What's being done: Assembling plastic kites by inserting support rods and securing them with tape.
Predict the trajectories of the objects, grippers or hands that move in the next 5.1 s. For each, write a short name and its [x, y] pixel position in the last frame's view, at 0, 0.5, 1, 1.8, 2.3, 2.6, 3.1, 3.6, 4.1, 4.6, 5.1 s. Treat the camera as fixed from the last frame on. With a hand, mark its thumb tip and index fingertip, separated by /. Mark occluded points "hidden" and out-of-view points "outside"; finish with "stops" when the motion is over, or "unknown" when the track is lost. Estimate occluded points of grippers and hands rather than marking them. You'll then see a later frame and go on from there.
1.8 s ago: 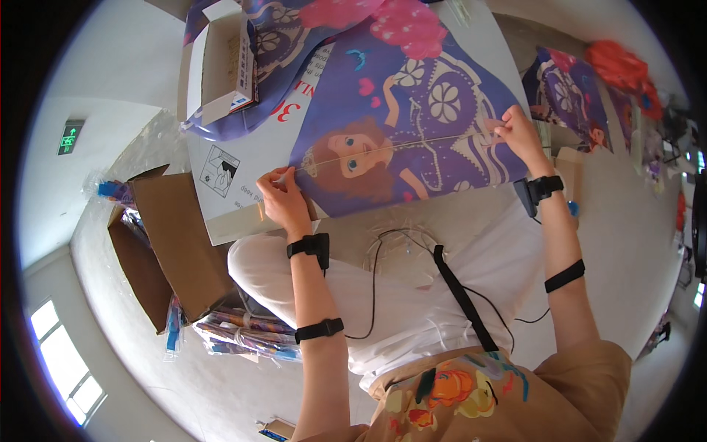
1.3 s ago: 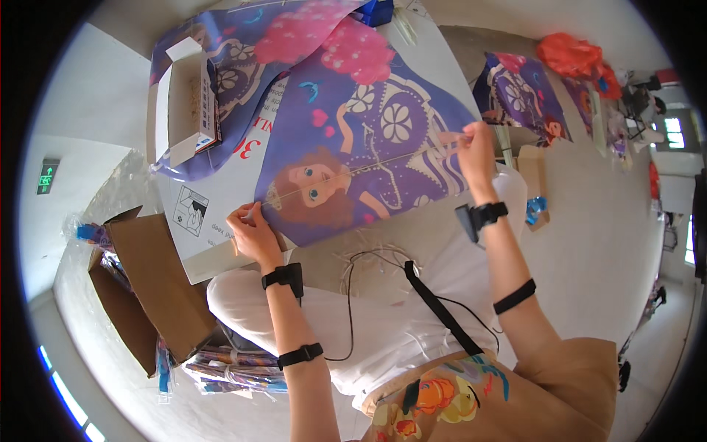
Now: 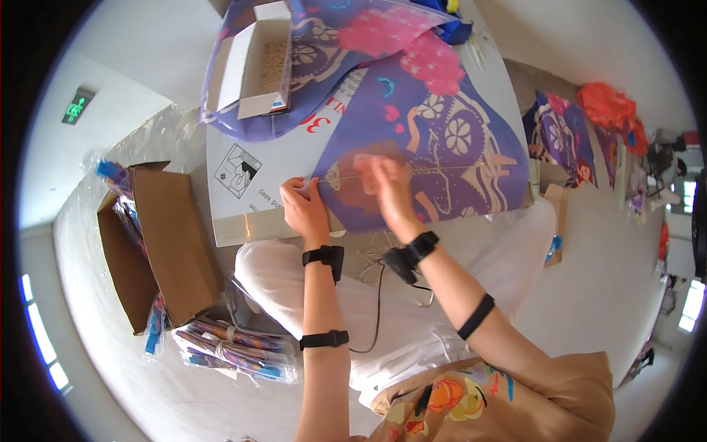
purple princess kite sheet: [425, 149] [405, 204] [449, 218] [395, 120] [399, 153] [396, 160] [394, 159] [396, 160] [384, 156] [382, 162] [387, 161]
thin kite spine rod: [425, 170] [393, 210] hidden hidden hidden hidden hidden hidden hidden hidden hidden
left hand: [315, 178]/[301, 186] [349, 218]/[310, 210] [407, 221]/[335, 131] [383, 263]/[370, 250] [420, 261]/[422, 256] [421, 263]/[423, 258] [421, 263]/[423, 259] [431, 269]/[431, 262] [425, 270]/[425, 271] [423, 277]/[424, 275] [424, 277]/[425, 274]
right hand: [377, 161]/[370, 159] [355, 215]/[300, 184] [453, 97]/[438, 72] [471, 260]/[479, 250] [443, 281]/[445, 275] [444, 290]/[447, 286] [442, 275]/[448, 273] [442, 266]/[451, 249] [485, 105]/[492, 93] [453, 19]/[454, 26] [461, 30]/[459, 35]

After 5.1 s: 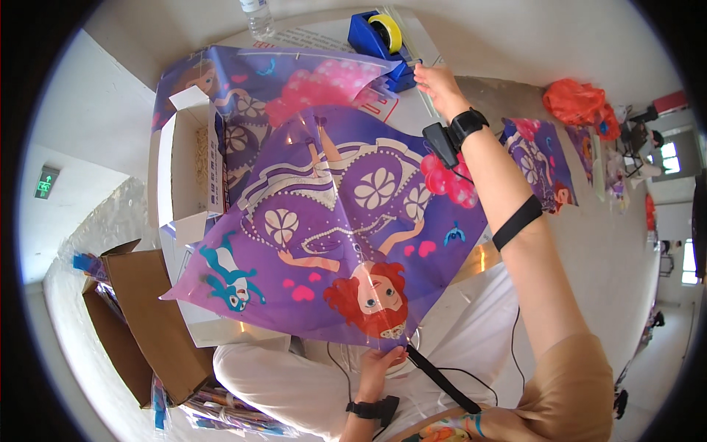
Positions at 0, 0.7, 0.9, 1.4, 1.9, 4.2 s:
purple princess kite sheet: [348, 227] [342, 215] [349, 215] [347, 222] [350, 222] [383, 301]
piece of clear tape: [414, 64] [410, 290] [407, 344] [410, 338] [410, 340] hidden
left hand: [398, 348]/[400, 344] [389, 333]/[396, 333] [394, 328]/[400, 327] [396, 331]/[399, 334] [397, 332]/[403, 333] [372, 405]/[366, 390]
right hand: [413, 64]/[412, 70] [416, 294]/[414, 287] [413, 351]/[414, 333] [416, 343]/[432, 337] [414, 341]/[430, 337] [503, 300]/[479, 294]

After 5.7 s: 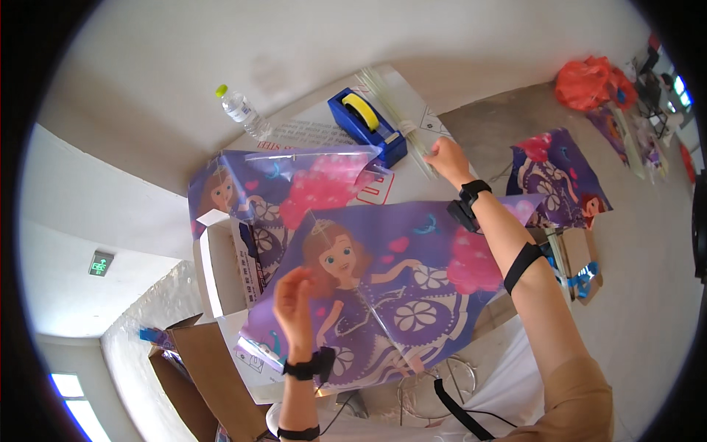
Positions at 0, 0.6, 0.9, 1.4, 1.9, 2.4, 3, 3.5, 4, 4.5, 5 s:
thin white support rod: hidden [409, 142] [440, 159] [493, 266] [448, 290] [452, 294] [368, 362] outside [376, 434] outside [416, 437]
thin white support rod: hidden [409, 142] [440, 159] [493, 266] [442, 286] [441, 284] [365, 360] outside [364, 433] outside [416, 437]
left hand: [301, 280]/[298, 269] [250, 272]/[251, 270] [259, 260]/[264, 261] [255, 260]/[255, 260] [244, 239]/[244, 238] [236, 234]/[236, 234] [370, 432]/[374, 432] outside outside outside outside
right hand: [428, 155]/[436, 149] [436, 165]/[437, 171] [457, 189]/[460, 199] [504, 355]/[500, 360] [487, 377]/[483, 379] [487, 377]/[483, 379] [464, 431]/[457, 434] outside outside outside outside

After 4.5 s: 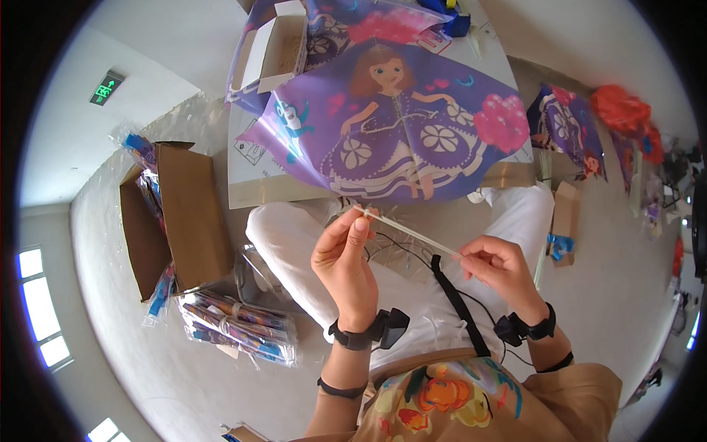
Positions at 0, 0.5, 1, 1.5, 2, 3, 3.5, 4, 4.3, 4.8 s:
thin white support rod: [414, 234] [423, 249] [425, 250] [425, 250] [426, 251] [437, 246] [428, 230] [432, 241] stops
thin white support rod: [412, 232] [423, 249] [425, 250] [425, 250] [426, 251] [429, 243] [422, 223] [421, 230] stops
small white plastic connector: [366, 212] [378, 226] [380, 226] [381, 225] [381, 225] [407, 230] [376, 219] [385, 218] [386, 222] [399, 234]
left hand: [362, 224]/[359, 209] [369, 235]/[365, 218] [373, 236]/[370, 221] unknown
right hand: [465, 260]/[459, 258] [480, 274]/[475, 270] [479, 274]/[475, 271] [479, 274]/[474, 272] [480, 275]/[476, 272] [486, 268]/[481, 263] [477, 254]/[476, 249] [478, 259]/[479, 256] stops

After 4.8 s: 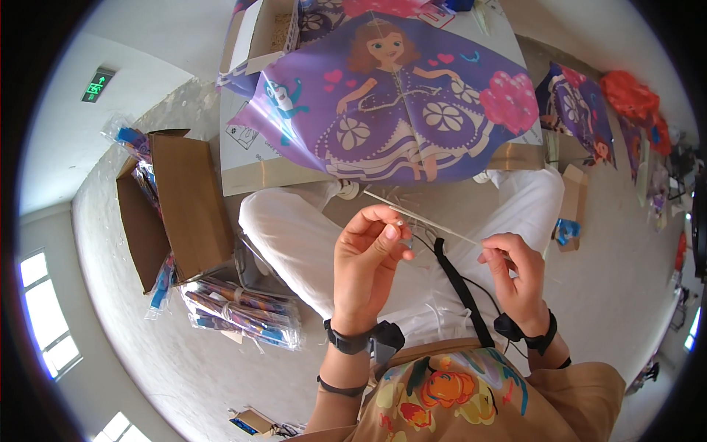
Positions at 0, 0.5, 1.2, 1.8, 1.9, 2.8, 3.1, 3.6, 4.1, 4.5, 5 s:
thin white support rod: [436, 225] [436, 224] [434, 229] [434, 230] [435, 230] [449, 209] [416, 121] [498, 75] [445, 73] [466, 65] [459, 67]
thin white support rod: [422, 218] [423, 219] [422, 221] [422, 223] [422, 223] [412, 194] [384, 124] [399, 125] [327, 103] stops
small white plastic connector: [399, 223] [388, 222] [384, 211] [388, 212] [388, 212] [427, 202] [390, 115] [474, 65] [451, 62] [434, 61] [420, 55]
left hand: [387, 222]/[393, 214] [378, 215]/[379, 222] [377, 218]/[383, 208] [381, 220]/[386, 210] [382, 220]/[387, 210] [425, 212]/[420, 200] [385, 128]/[383, 123] [377, 87]/[361, 74] [376, 121]/[371, 84] [389, 82]/[391, 65] [394, 77]/[399, 48]
right hand: [487, 249]/[487, 245] [487, 247]/[486, 243] [484, 251]/[483, 246] [485, 251]/[483, 247] [486, 251]/[483, 247] [471, 216]/[471, 211] [430, 125]/[435, 124] [498, 76]/[498, 73] [446, 78]/[445, 70] [445, 64]/[441, 59] [445, 63]/[441, 58]

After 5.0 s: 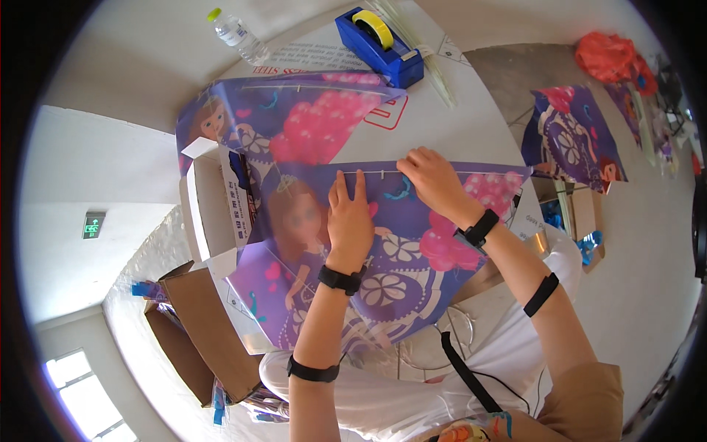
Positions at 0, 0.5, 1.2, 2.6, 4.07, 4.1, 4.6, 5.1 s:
small white plastic connector: [382, 175] [387, 172] [394, 172] [437, 172] stops
left hand: [363, 208]/[357, 172] [369, 206]/[364, 171] [371, 205]/[363, 170] [370, 205]/[361, 170] [366, 227]/[339, 192] [366, 226]/[339, 191] [359, 213]/[337, 180] [358, 206]/[335, 177]
right hand: [414, 174]/[407, 169] [392, 176]/[392, 170] [398, 175]/[400, 169] [442, 173]/[443, 169] [474, 246]/[477, 223] [474, 245]/[477, 223] [488, 208]/[493, 187] [489, 195]/[494, 171]

